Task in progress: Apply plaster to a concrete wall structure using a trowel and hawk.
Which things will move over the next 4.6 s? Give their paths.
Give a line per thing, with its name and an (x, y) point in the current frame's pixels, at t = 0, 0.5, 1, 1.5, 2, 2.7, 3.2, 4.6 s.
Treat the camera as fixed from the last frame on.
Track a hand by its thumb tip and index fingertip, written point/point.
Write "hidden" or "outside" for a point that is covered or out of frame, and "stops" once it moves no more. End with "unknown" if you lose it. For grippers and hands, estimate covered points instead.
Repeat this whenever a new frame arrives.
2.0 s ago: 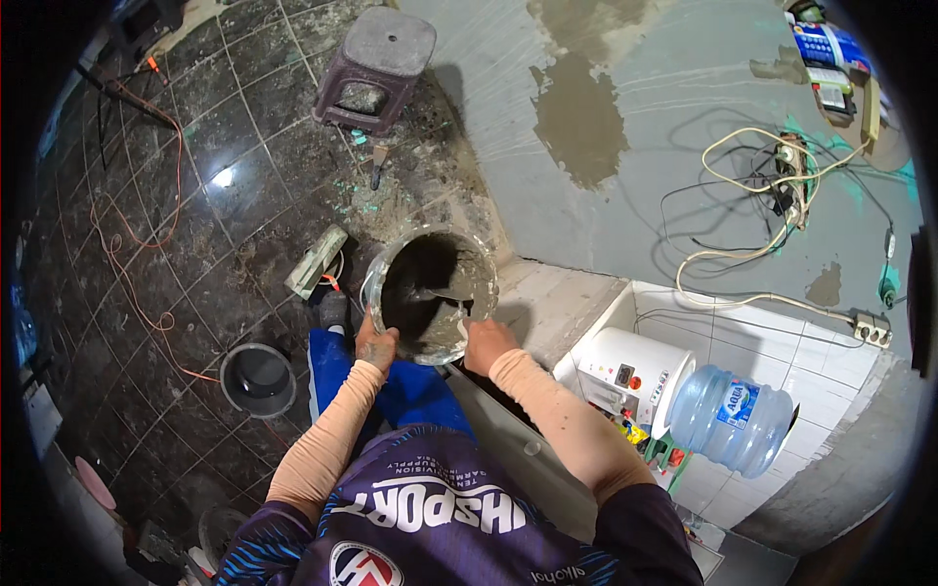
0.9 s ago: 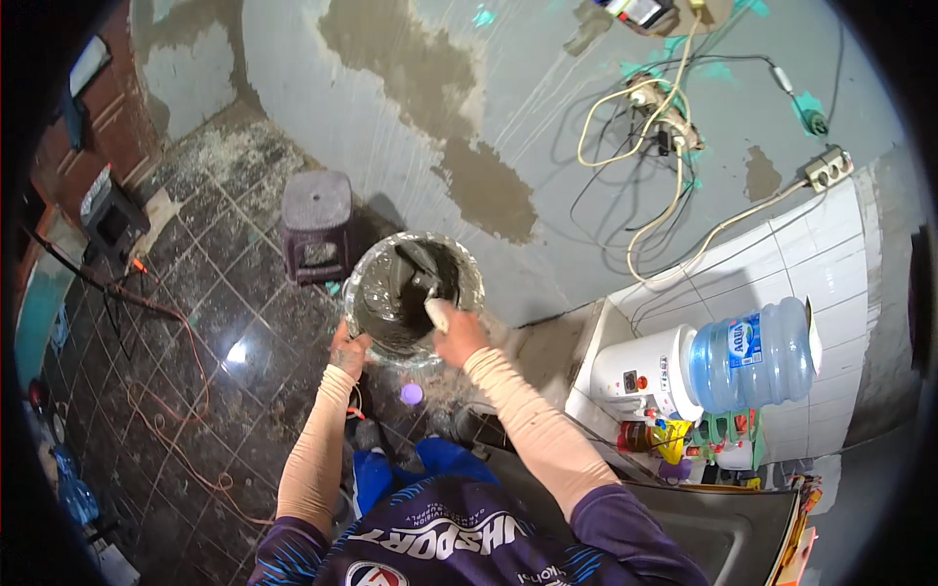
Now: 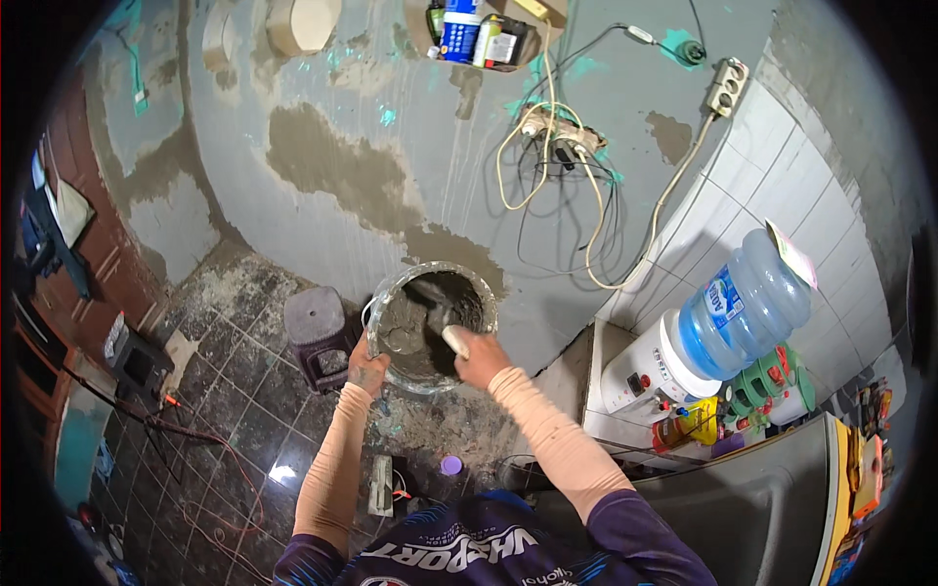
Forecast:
plaster bucket: (431, 325) (438, 303) (442, 291) (443, 291) (447, 296) (443, 294) (452, 314) (439, 321)
pointed trowel with pale handle: (444, 319) (451, 310) (453, 328) (464, 317) (474, 291) (469, 318) (462, 325) (422, 341)
left hand: (383, 359)/(383, 325) (386, 331)/(387, 299) (385, 317)/(388, 280) (386, 317)/(389, 279) (387, 323)/(393, 287) (395, 326)/(383, 283) (412, 347)/(398, 300) (392, 371)/(382, 338)
right hand: (462, 359)/(454, 331) (468, 353)/(461, 324) (482, 362)/(468, 333) (493, 356)/(483, 328) (494, 340)/(486, 308) (489, 355)/(482, 331) (472, 345)/(471, 329) (446, 373)/(429, 369)

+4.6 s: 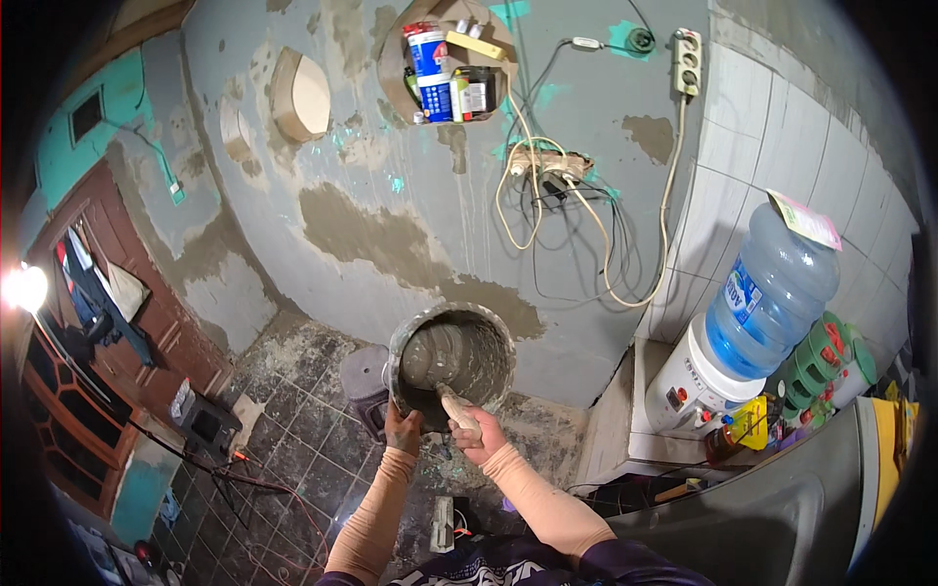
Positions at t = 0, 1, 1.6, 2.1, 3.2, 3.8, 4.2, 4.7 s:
plaster bucket: (451, 365) (455, 455) (444, 450) stops
pointed trowel with pale handle: (441, 384) (498, 466) (497, 465) (500, 472) (494, 454) (491, 449) (484, 456) (483, 474)
rectangular plastering float with green handle: (443, 523) (443, 523) (439, 514) (428, 512) (474, 447) (479, 452) (473, 455) (458, 453)
left hand: (417, 412)/(407, 385) (478, 485)/(463, 480) (460, 521)/(447, 517) (430, 532)/(421, 524) (480, 466)/(484, 458) (483, 473)/(486, 466) (475, 475)/(482, 469) (476, 474)/(474, 468)
right hand: (465, 410)/(451, 409) (524, 479)/(515, 477) (520, 478)/(512, 478) (523, 485)/(515, 487) (511, 473)/(508, 462) (502, 467)/(500, 454) (496, 475)/(495, 460) (491, 500)/(493, 483)

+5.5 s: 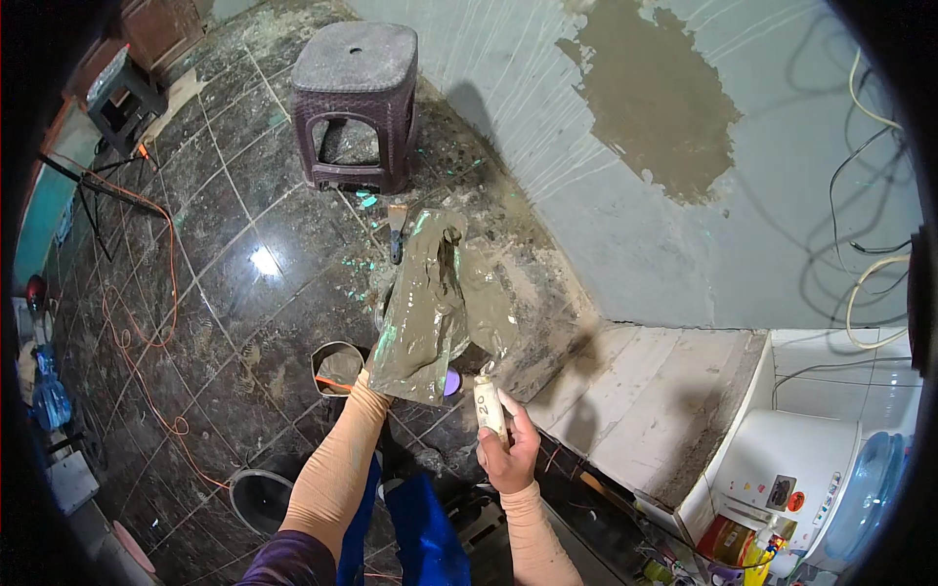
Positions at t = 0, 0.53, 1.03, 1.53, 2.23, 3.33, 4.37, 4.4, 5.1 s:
pointed trowel with pale handle: (487, 368) (470, 392) (469, 363) (501, 379) (446, 349) (436, 331) stops
rectangular plastering float with green handle: (419, 305) (426, 298) (438, 261) (426, 243) (388, 264) (569, 336) (575, 342) (574, 343) (578, 351)
left hand: (423, 355)/(434, 330) (437, 349)/(444, 321) (435, 293)/(443, 267) (410, 282)/(424, 246) (374, 315)/(377, 289) (543, 352)/(549, 350) (554, 345)/(563, 339) stops
right hand: (484, 430)/(494, 396) (460, 459)/(484, 422) (496, 421)/(504, 386) (520, 422)/(525, 398) (445, 387)/(454, 368) (739, 439)/(748, 425) (727, 426)/(756, 410) stops

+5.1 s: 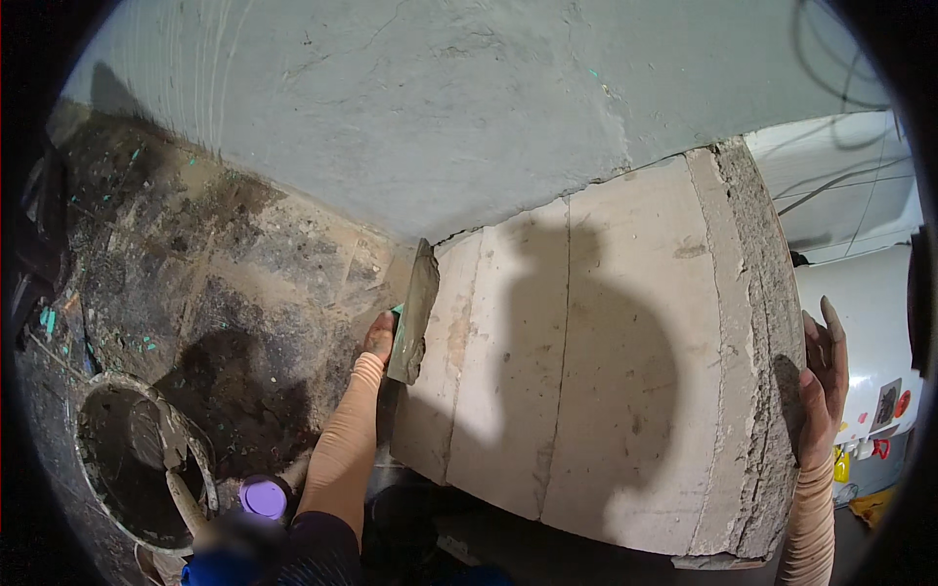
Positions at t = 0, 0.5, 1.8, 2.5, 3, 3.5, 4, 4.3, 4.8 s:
rectangular plastering float with green handle: (413, 311) (438, 305) (698, 294) (508, 256) (402, 312) (423, 309) (510, 298) (582, 299) (709, 325)
left hand: (381, 316)/(390, 311) (418, 308)/(413, 313) (681, 301)/(663, 283) (472, 258)/(484, 251) (372, 313)/(375, 320) (399, 307)/(405, 307) (488, 298)/(483, 293) (564, 299)/(551, 289) (686, 323)/(668, 302)

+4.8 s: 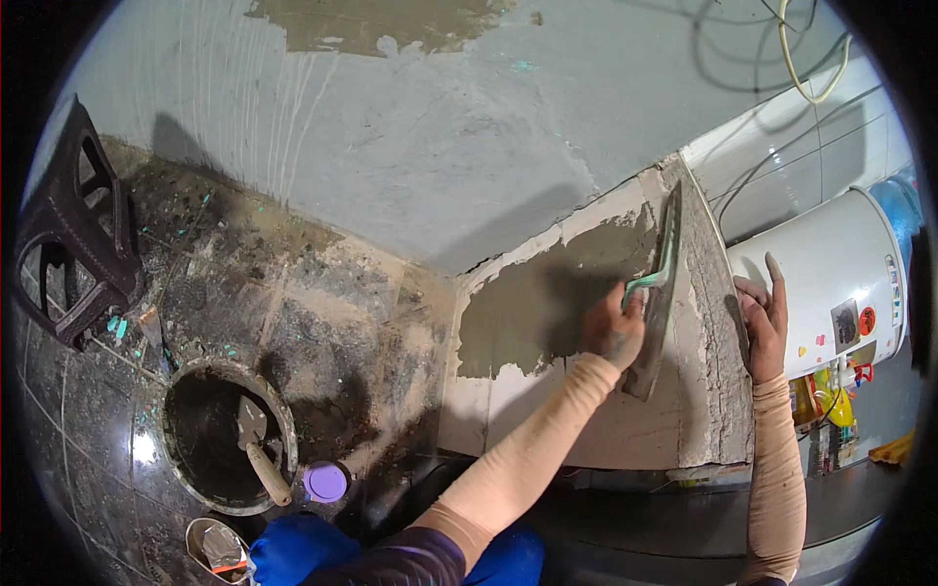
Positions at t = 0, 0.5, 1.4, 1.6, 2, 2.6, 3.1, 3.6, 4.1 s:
rectangular plastering float with green handle: (658, 290) (444, 340) (473, 381) (500, 383) (518, 365) (453, 341) (511, 318) (602, 310) (605, 311)
left hand: (638, 290)/(628, 280) (428, 346)/(428, 340) (460, 384)/(453, 380) (487, 388)/(477, 382) (496, 374)/(494, 370) (435, 337)/(430, 337) (500, 312)/(491, 315) (589, 308)/(580, 306) (580, 318)/(575, 310)

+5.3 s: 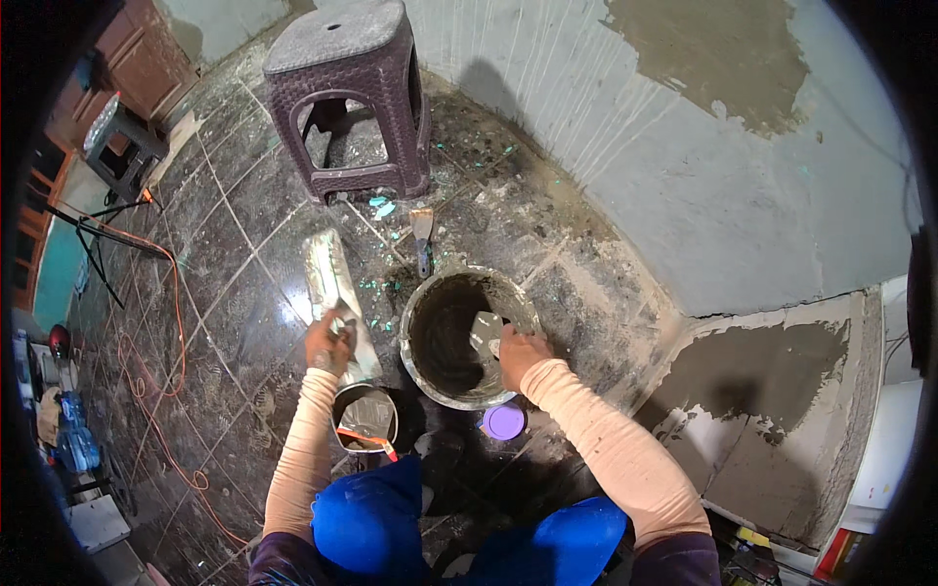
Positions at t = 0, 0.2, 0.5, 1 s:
plaster bucket: (469, 337) (469, 337) (469, 337) (522, 355)
pointed trowel with pale handle: (495, 341) (496, 323) (493, 316) (531, 370)
rectangular plastering float with green handle: (339, 303) (360, 317) (394, 328) (440, 311)
left hand: (343, 334)/(341, 315) (382, 338)/(375, 336) (422, 346)/(403, 344) (476, 376)/(458, 364)
right hand: (508, 366)/(514, 339) (512, 346)/(514, 330) (509, 346)/(513, 338) (528, 400)/(530, 401)

